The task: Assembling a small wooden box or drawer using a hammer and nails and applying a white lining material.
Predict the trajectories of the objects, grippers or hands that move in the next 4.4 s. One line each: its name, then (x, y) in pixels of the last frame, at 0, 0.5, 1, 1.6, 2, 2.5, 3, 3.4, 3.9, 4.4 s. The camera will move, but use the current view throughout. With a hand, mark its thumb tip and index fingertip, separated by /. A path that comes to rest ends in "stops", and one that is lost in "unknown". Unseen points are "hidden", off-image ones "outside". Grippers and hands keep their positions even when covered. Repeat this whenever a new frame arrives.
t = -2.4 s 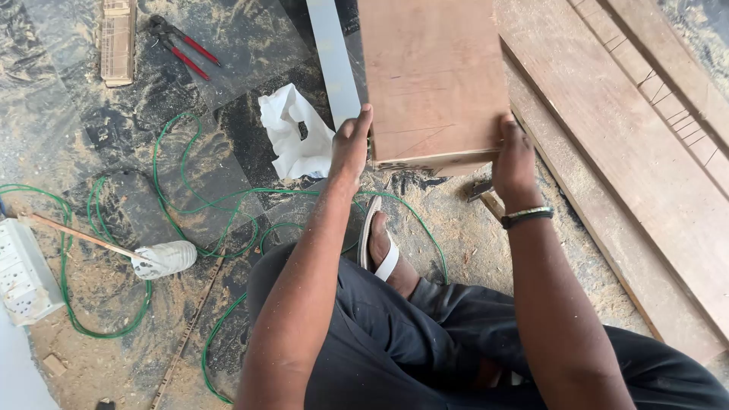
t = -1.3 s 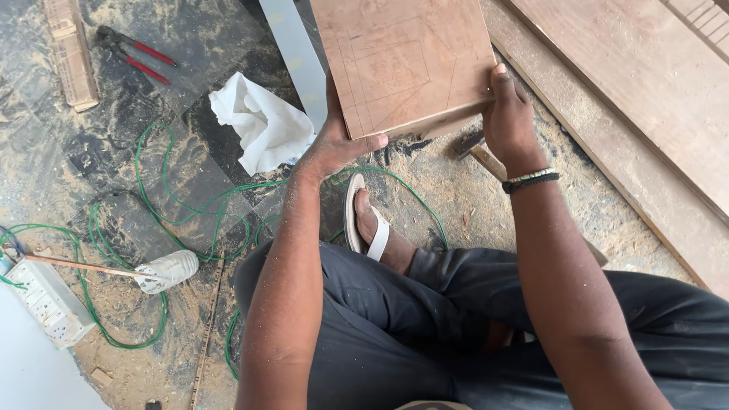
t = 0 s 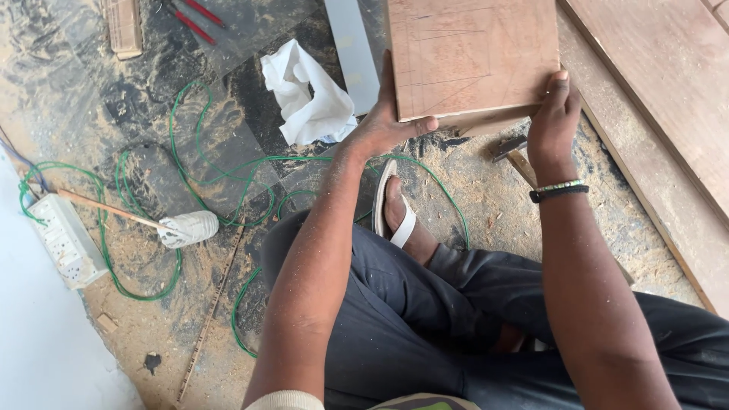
plywood box panel with pencil marks: (475, 55) (466, 54) (459, 52) (456, 48) (460, 51) (456, 44) (454, 34) (446, 35) (445, 38) (444, 42)
wooden-handled hammer: (527, 171) (527, 171) (527, 171) (527, 171) (527, 171) (527, 171) (532, 183) (609, 129) (574, 83) (574, 79)
left hand: (436, 128)/(383, 50) (435, 126)/(387, 44) (429, 126)/(384, 41) (432, 112)/(377, 44) (434, 114)/(379, 49) (436, 110)/(380, 50) (437, 109)/(381, 54) (432, 112)/(378, 58) stops
right hand: (566, 72)/(539, 78) (563, 76)/(540, 79) (548, 76)/(524, 89) (542, 78)/(547, 53) (534, 92)/(543, 68) (533, 91)/(541, 85) (515, 195)/(528, 191) (573, 130)/(566, 140) (539, 65)/(541, 66) (533, 63)/(541, 67)

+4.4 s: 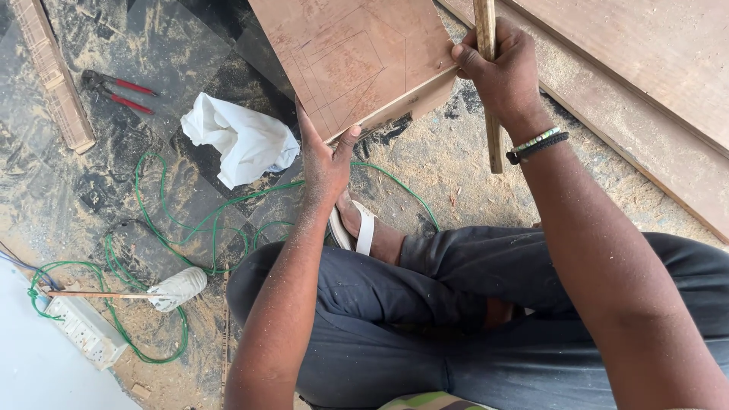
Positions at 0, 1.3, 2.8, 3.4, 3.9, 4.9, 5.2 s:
plywood box panel with pencil marks: (355, 57) (339, 46) (323, 44) (325, 66) (330, 73) (326, 67) (323, 60)
wooden-handled hammer: (489, 63) (473, 11) (509, 69) (475, 122) (482, 103) (473, 129) (483, 85)
left hand: (362, 128)/(297, 95) (395, 119)/(306, 67) (417, 66)/(383, 25) (417, 63)/(379, 22) stops
right hand: (454, 47)/(465, 48) (443, 31)/(462, 35) (470, 22)/(464, 35) (463, 116)/(473, 123) (474, 85)/(472, 79) (458, 122)/(474, 139) (482, 38)/(473, 33)

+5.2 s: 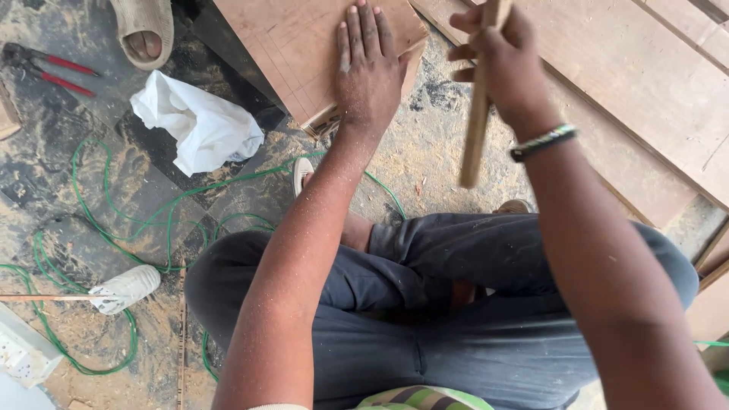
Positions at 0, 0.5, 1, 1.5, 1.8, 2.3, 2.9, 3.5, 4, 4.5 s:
plywood box panel with pencil marks: (313, 48) (314, 47) (316, 46) (320, 42) (322, 33) (321, 34) (321, 52) (340, 42) (338, 44) (330, 35)
wooden-handled hammer: (484, 74) (473, 82) (486, 119) (486, 87) (486, 107) (462, 123) (496, 126) (454, 158) stops
left hand: (409, 52)/(373, 9) (407, 55)/(371, 6) (413, 65)/(384, 5) (415, 61)/(384, 0) (417, 62)/(387, 2) (417, 63)/(391, 6) (308, 79)/(255, 82) (288, 82)/(294, 78) (275, 94)/(278, 78) (332, 110)/(289, 80)
right hand: (477, 31)/(468, 26) (459, 44)/(454, 34) (457, 108)/(460, 112) (474, 76)/(467, 70) (477, 88)/(473, 81) (464, 92)/(476, 104) (493, 110)/(495, 110) (475, 50)/(473, 50) (440, 33)/(431, 23) (430, 36)/(428, 15)

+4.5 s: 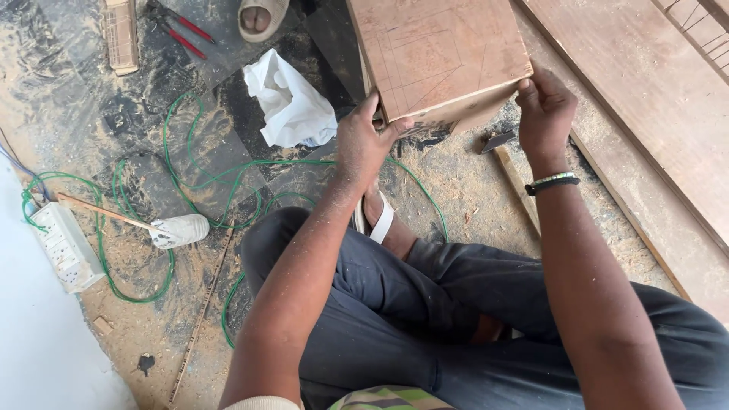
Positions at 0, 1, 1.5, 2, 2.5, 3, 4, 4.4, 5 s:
wooden-handled hammer: (521, 191) (521, 191) (521, 191) (521, 191) (521, 191) (521, 191) (567, 174) (622, 123) (499, 162)
left hand: (415, 119)/(382, 84) (420, 117)/(383, 93) (400, 111)/(389, 92) (289, 51)/(314, 64) (319, 88)/(314, 86) (304, 94)/(297, 93) (375, 71)/(379, 72) (428, 101)/(422, 99) (417, 102)/(415, 98)
right hand: (520, 78)/(524, 59) (540, 73)/(535, 78) (501, 125)/(494, 129) (456, 156)/(450, 158) (440, 159)/(436, 158) (443, 156)/(437, 156) (556, 177)/(563, 185) (616, 122)/(603, 130) (518, 182)/(503, 177)

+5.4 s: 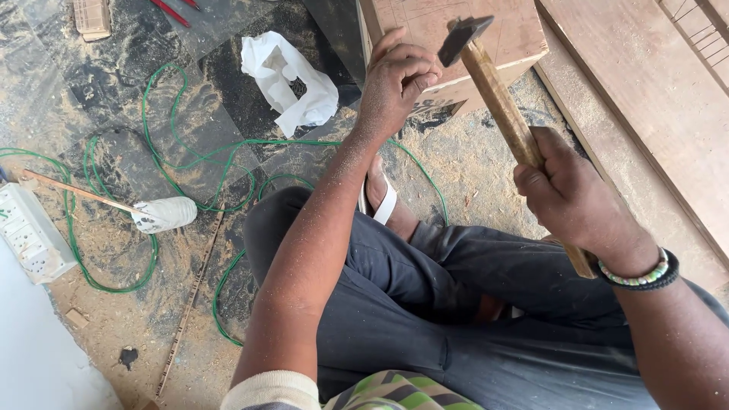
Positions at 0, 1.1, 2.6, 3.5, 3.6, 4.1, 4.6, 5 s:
plywood box panel with pencil marks: (461, 40) (462, 41) (471, 42) (480, 51) (477, 51) (453, 47) (477, 47) (474, 46)
wooden-handled hammer: (518, 139) (520, 143) (573, 93) (566, 124) (601, 128) (506, 158) (463, 151) (494, 184)
left hand: (437, 79)/(433, 74) (437, 74)/(423, 43) (412, 64)/(412, 89) (416, 67)/(419, 95) (417, 70)/(415, 98) (444, 89)/(431, 83) (466, 99)/(453, 86) (419, 73)/(408, 93)
right hand: (518, 172)/(523, 173) (520, 171)/(527, 173) (557, 135)/(563, 149) (559, 154)/(544, 153) (592, 141)/(560, 130) (533, 166)/(509, 159) (517, 155)/(494, 147) (521, 187)/(501, 178)

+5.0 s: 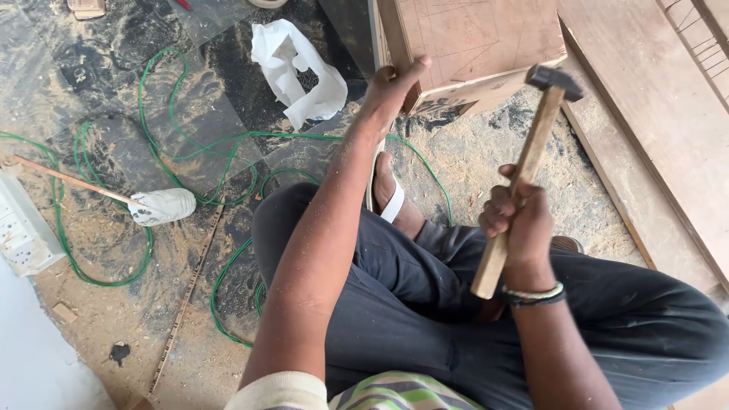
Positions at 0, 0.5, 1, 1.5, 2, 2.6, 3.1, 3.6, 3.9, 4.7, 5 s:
plywood box panel with pencil marks: (481, 39) (486, 36) (488, 37) (479, 37) (481, 32) (475, 33) (470, 33) (471, 40) (480, 35) (478, 29) (478, 17)
wooden-handled hammer: (524, 177) (470, 189) (511, 183) (537, 164) (546, 138) (540, 124) (535, 134) (538, 165) (500, 169) (495, 178) (531, 172)
left hand: (424, 64)/(411, 84) (416, 57)/(408, 79) (415, 57)/(411, 73) (413, 54)/(400, 66) (416, 54)/(406, 71) (410, 54)/(402, 69) (411, 52)/(397, 66) (408, 55)/(390, 62) (420, 49)/(408, 61) (414, 46)/(402, 63) (412, 37)/(407, 65)
right hand: (524, 183)/(504, 174) (480, 189)/(460, 181) (506, 181)/(487, 170) (544, 185)/(546, 158) (571, 125)/(556, 104) (563, 143)/(555, 122) (557, 158)/(544, 136) (527, 181)/(506, 176) (506, 167)/(488, 160) (494, 171)/(473, 165) (524, 190)/(509, 181)

